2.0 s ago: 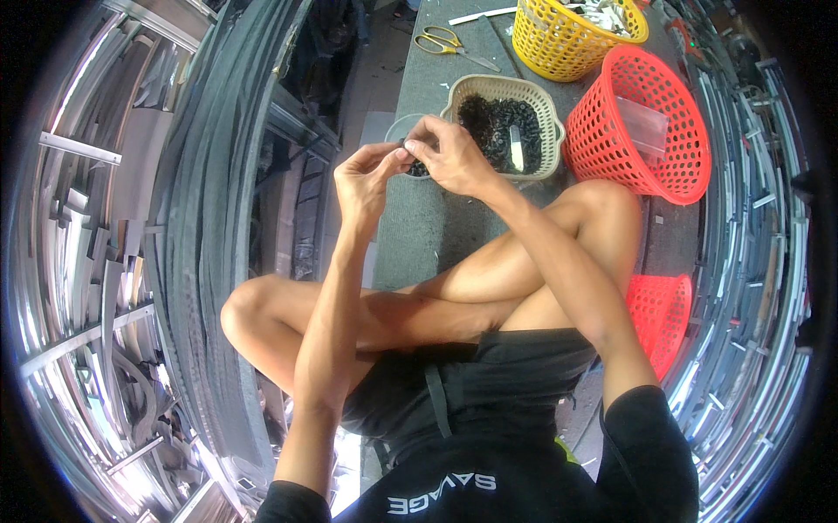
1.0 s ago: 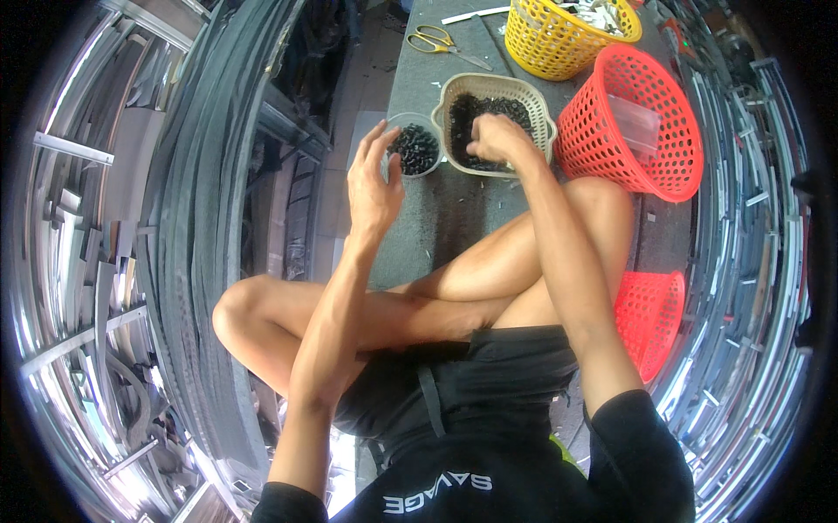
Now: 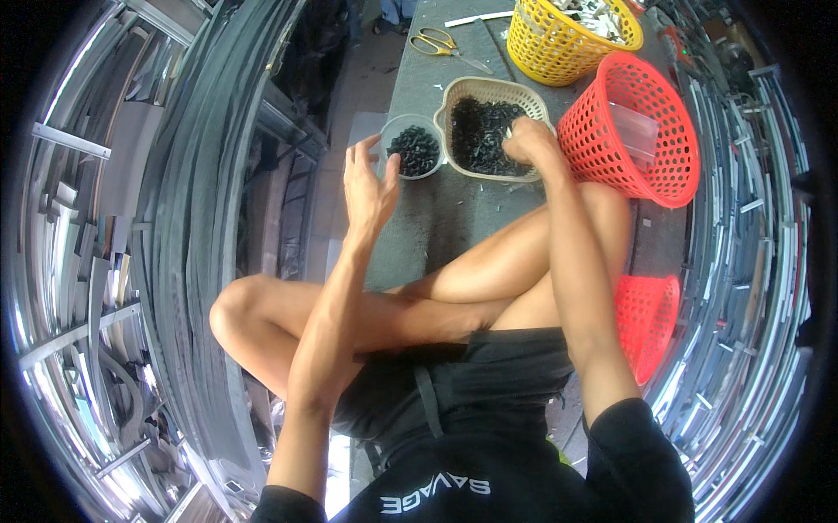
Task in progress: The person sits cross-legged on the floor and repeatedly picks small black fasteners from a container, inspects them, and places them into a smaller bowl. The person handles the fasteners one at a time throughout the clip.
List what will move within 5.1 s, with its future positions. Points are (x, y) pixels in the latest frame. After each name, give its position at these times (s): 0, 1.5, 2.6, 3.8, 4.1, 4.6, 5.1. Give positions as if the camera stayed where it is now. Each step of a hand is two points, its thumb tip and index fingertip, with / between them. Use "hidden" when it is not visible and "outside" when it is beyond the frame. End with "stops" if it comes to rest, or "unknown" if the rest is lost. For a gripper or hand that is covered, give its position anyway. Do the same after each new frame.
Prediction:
utility blade with pale wrapped handle: (509, 133) hidden (441, 90) (472, 38) (786, 182) (645, 127) (389, 125)
small black fastener: hidden hidden (400, 141) (391, 147) (388, 149) (396, 141) (364, 177)
left hand: (396, 156)/(377, 137) (407, 152)/(402, 133) (390, 141)/(392, 138) (391, 143)/(388, 138) (383, 139)/(382, 134) (390, 138)/(390, 132) (364, 187)/(361, 175)
right hand: (515, 145)/(515, 134) (494, 148)/(498, 141) (443, 109)/(433, 105) (490, 63)/(482, 80) (791, 201)/(773, 202) (530, 453)/(534, 443) (400, 129)/(395, 138)

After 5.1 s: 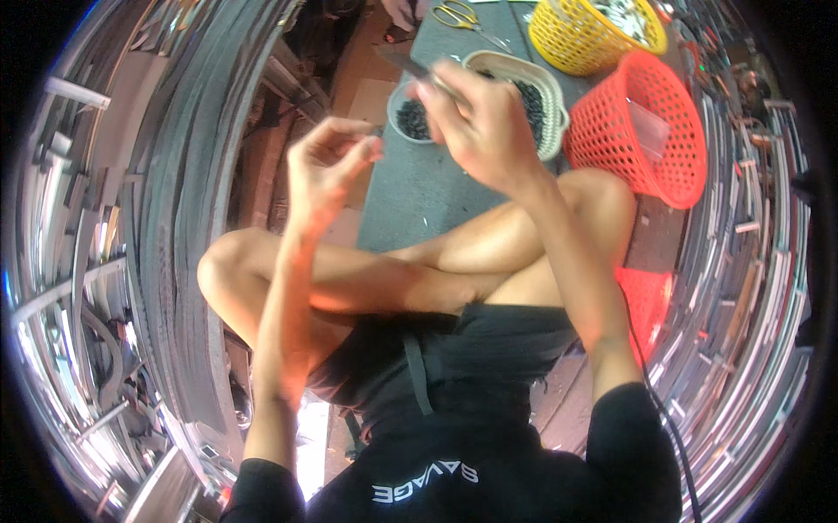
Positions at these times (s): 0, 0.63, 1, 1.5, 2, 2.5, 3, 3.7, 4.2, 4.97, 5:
utility blade with pale wrapped handle: (422, 73) (398, 156) (397, 156) (445, 127) (425, 136) (395, 155) (413, 141) (403, 152) (402, 154) (424, 125) (424, 126)
small black fastener: (376, 132) (369, 138) (367, 137) (365, 136) (376, 137) (366, 136) (384, 140) (372, 140) (368, 141) (329, 188) (327, 195)
left hand: (376, 142)/(372, 130) (370, 151)/(359, 137) (368, 148)/(358, 132) (352, 140)/(368, 119) (356, 133)/(377, 129) (347, 133)/(366, 130) (367, 140)/(378, 135) (375, 148)/(365, 139) (367, 148)/(362, 138) (324, 190)/(330, 173) (316, 200)/(325, 180)
right hand: (426, 84)/(417, 93) (423, 171)/(407, 143) (418, 181)/(409, 140) (443, 135)/(440, 123) (430, 152)/(431, 136) (410, 173)/(406, 148) (422, 154)/(419, 142) (415, 164)/(417, 156) (417, 166)/(418, 157) (429, 139)/(436, 140) (426, 141)/(434, 142)

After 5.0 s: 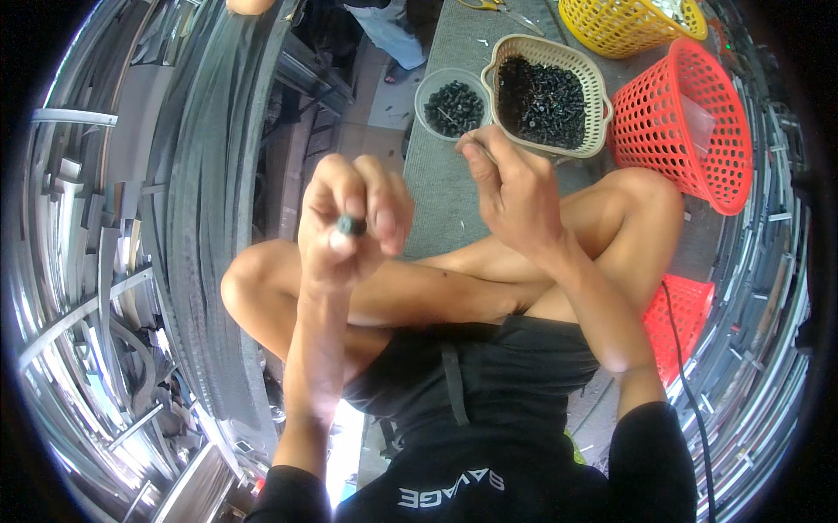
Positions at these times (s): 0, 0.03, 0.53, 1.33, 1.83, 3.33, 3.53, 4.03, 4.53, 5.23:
utility blade with pale wrapped handle: (458, 128) (459, 129) (487, 175) (433, 176) (461, 122) (629, 60) (623, 56) (616, 67) (553, 78) (630, 68)
small black fastener: (351, 225) (349, 236) (376, 237) (399, 161) (403, 158) hidden hidden hidden hidden hidden
small black fastener: hidden hidden hidden hidden hidden hidden hidden (542, 111) (463, 128) (458, 123)
left hand: (345, 231)/(351, 204) (336, 246)/(345, 215) (373, 251)/(369, 220) (396, 170)/(387, 157) (398, 168)/(391, 155) (527, 123)/(524, 114) (522, 122)/(518, 112) (540, 108)/(531, 109) (434, 120)/(447, 128) (441, 115)/(450, 120)
right hand: (465, 146)/(473, 145) (462, 148)/(470, 148) (461, 180)/(464, 171) (439, 194)/(451, 179) (470, 138)/(480, 138) (625, 62)/(601, 70) (618, 62)/(595, 70) (610, 66)/(589, 76) (547, 82)/(529, 92) (617, 66)/(592, 73)

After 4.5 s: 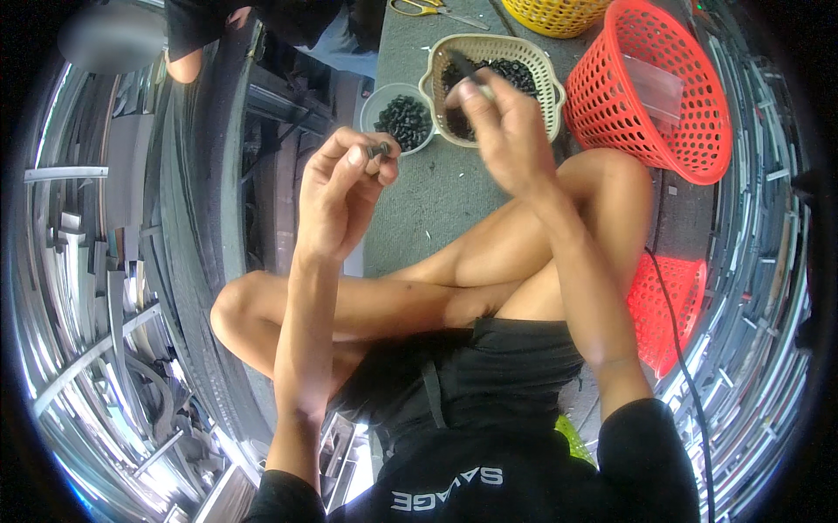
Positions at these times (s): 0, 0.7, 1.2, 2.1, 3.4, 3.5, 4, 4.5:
utility blade with pale wrapped handle: (473, 76) (557, 44) (591, 40) (669, 68) (386, 162) (384, 168) stops
left hand: (349, 149)/(364, 153) (371, 138)/(382, 140) (458, 115)/(461, 102) (485, 106)/(485, 98) (357, 177)/(350, 163) (357, 176)/(346, 163) (352, 176)/(341, 162) (352, 170)/(350, 162)
right hand: (463, 83)/(455, 95) (539, 46)/(517, 60) (575, 37)/(550, 48) (659, 60)/(621, 55) (399, 175)/(400, 172) (396, 180)/(400, 175) (396, 197)/(402, 184) (394, 179)/(398, 172)

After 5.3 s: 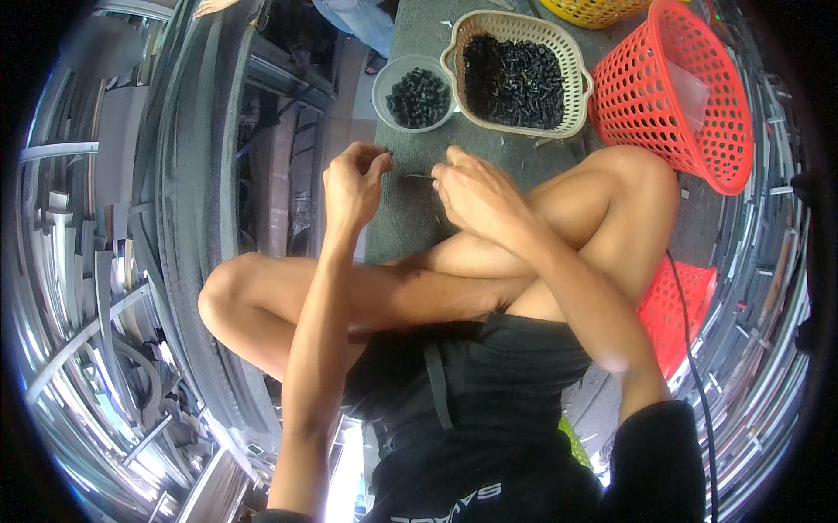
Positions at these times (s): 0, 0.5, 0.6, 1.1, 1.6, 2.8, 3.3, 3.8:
utility blade with pale wrapped handle: (422, 177) (414, 177) (414, 175) (412, 179) (412, 179) hidden hidden (437, 156)
small black fastener: (389, 154) (401, 176) (401, 176) (403, 178) (404, 177) hidden (402, 182) (408, 160)
left hand: (386, 157)/(381, 155) (398, 178)/(391, 174) (397, 179)/(390, 174) (396, 182)/(391, 177) (399, 181)/(393, 177) (396, 176)/(390, 172) (400, 180)/(389, 176) (408, 165)/(405, 160)
right hand: (437, 181)/(445, 179) (431, 180)/(432, 175) (432, 179)/(431, 179) (429, 181)/(429, 184) (426, 184)/(429, 186) (410, 184)/(412, 184) (421, 176)/(423, 176) (449, 168)/(454, 165)

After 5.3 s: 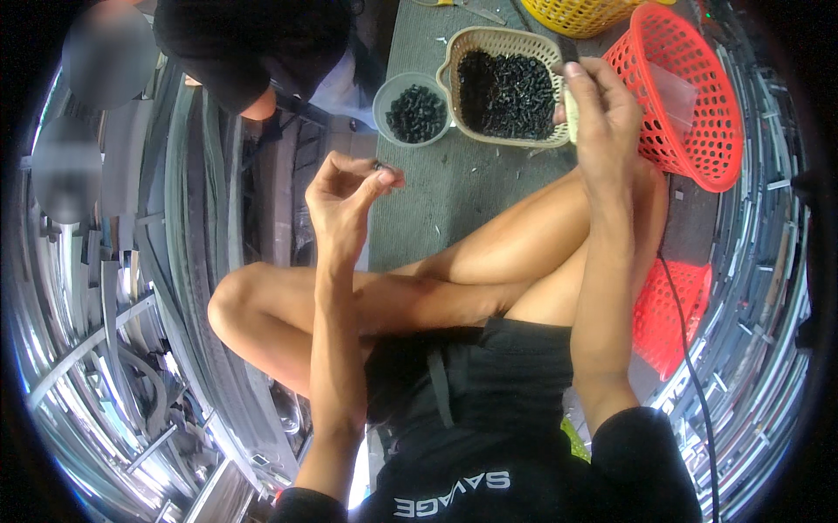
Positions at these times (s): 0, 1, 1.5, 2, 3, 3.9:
utility blade with pale wrapped handle: (570, 86) (625, 67) (636, 62) (633, 59) (603, 81) (589, 74)
small black fastener: (382, 167) hidden hidden (477, 192) (477, 192) hidden
left hand: (387, 171)/(370, 170) (417, 105)/(412, 100) (435, 153)/(429, 145) (484, 168)/(481, 161) (495, 132)/(482, 123) (522, 147)/(517, 128)
right hand: (567, 63)/(552, 69) (627, 68)/(612, 76) (635, 64)/(621, 72) (637, 68)/(620, 76) (609, 66)/(589, 71) (593, 64)/(577, 76)

